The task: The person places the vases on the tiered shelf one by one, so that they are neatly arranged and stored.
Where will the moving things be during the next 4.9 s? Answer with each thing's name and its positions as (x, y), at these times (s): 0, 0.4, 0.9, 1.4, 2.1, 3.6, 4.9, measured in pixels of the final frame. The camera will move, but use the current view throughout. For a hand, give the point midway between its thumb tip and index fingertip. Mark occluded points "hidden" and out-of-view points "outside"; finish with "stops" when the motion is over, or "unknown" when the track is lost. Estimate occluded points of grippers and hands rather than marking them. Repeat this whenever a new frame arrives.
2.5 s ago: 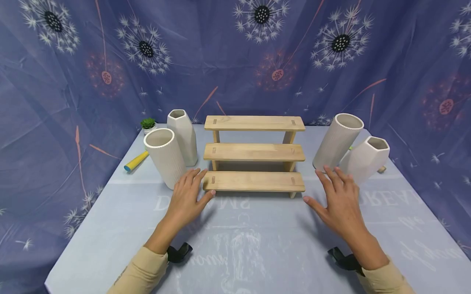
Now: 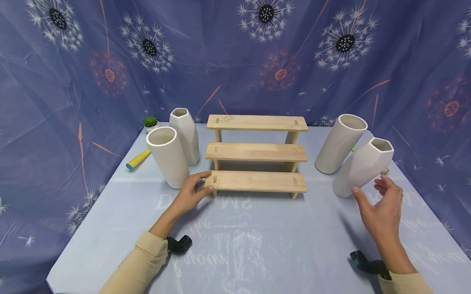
white faceted vase: (366, 164) (366, 164) (366, 164) (366, 164) (366, 164) (366, 164) (338, 156)
right hand: (373, 184) (370, 179) (369, 174) (366, 172) (363, 172) (363, 171) (332, 166)

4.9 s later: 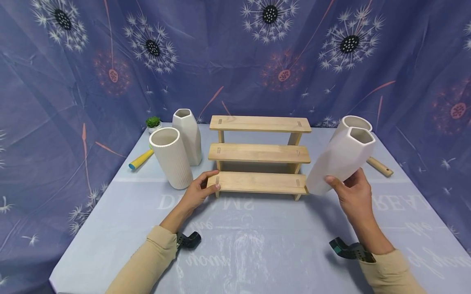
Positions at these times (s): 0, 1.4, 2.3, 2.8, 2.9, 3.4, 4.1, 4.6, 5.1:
white faceted vase: (342, 158) (304, 154) (294, 153) stops
right hand: (336, 168) (301, 161) (292, 161) (291, 161) (291, 161) (291, 163) (302, 168) (310, 175) (311, 179)

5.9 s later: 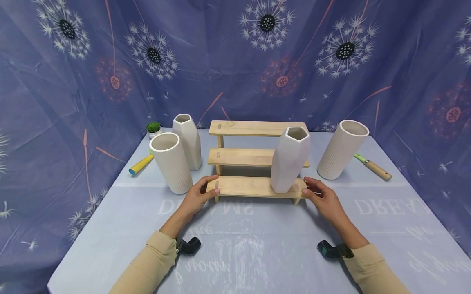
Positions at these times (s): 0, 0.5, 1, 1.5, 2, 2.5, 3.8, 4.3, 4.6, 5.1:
left hand: (218, 185) (218, 185) (218, 185) (218, 185) (218, 185) (214, 186) (187, 190) (176, 187) (169, 184) (166, 177)

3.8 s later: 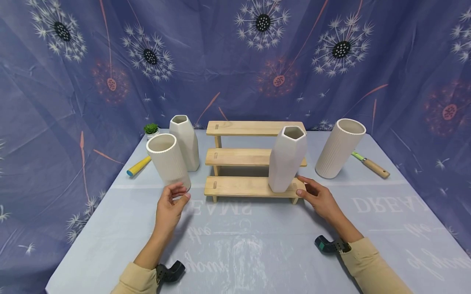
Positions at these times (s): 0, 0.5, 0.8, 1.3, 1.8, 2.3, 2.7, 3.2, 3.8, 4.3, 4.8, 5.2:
white ribbed cylindrical vase: (169, 163) (169, 163) (169, 163) (169, 163) (169, 163) (169, 163) (169, 163) (169, 163) (167, 165) (167, 165) (176, 164) (187, 162)
left hand: (185, 190) (173, 188) (166, 185) (164, 178) (165, 171) (169, 168) (170, 168) (170, 168) (168, 169) (168, 171) (178, 170) (189, 169)

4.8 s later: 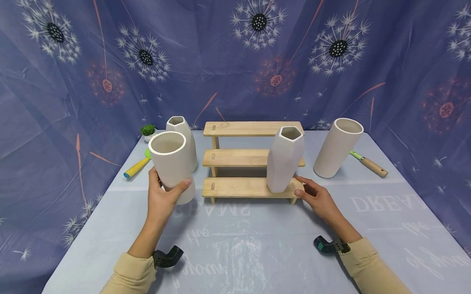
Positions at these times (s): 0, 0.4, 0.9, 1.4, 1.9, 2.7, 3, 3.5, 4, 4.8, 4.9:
white ribbed cylindrical vase: (172, 166) (183, 164) (200, 162) (212, 159) (223, 158) (230, 160) stops
left hand: (175, 172) (186, 170) (202, 168) (214, 166) (224, 164) (232, 165) (232, 165) (233, 165) (232, 165) (229, 167) (228, 167)

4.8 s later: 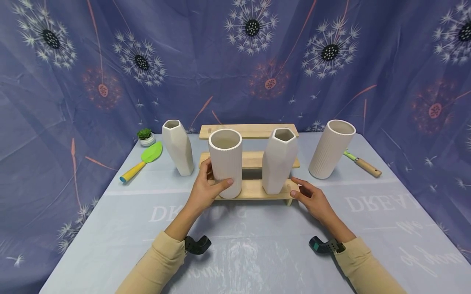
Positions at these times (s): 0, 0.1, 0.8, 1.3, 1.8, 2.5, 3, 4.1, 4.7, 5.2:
left hand: (224, 169) (223, 169) (207, 172) (188, 167) (177, 164) (174, 160) (177, 152) stops

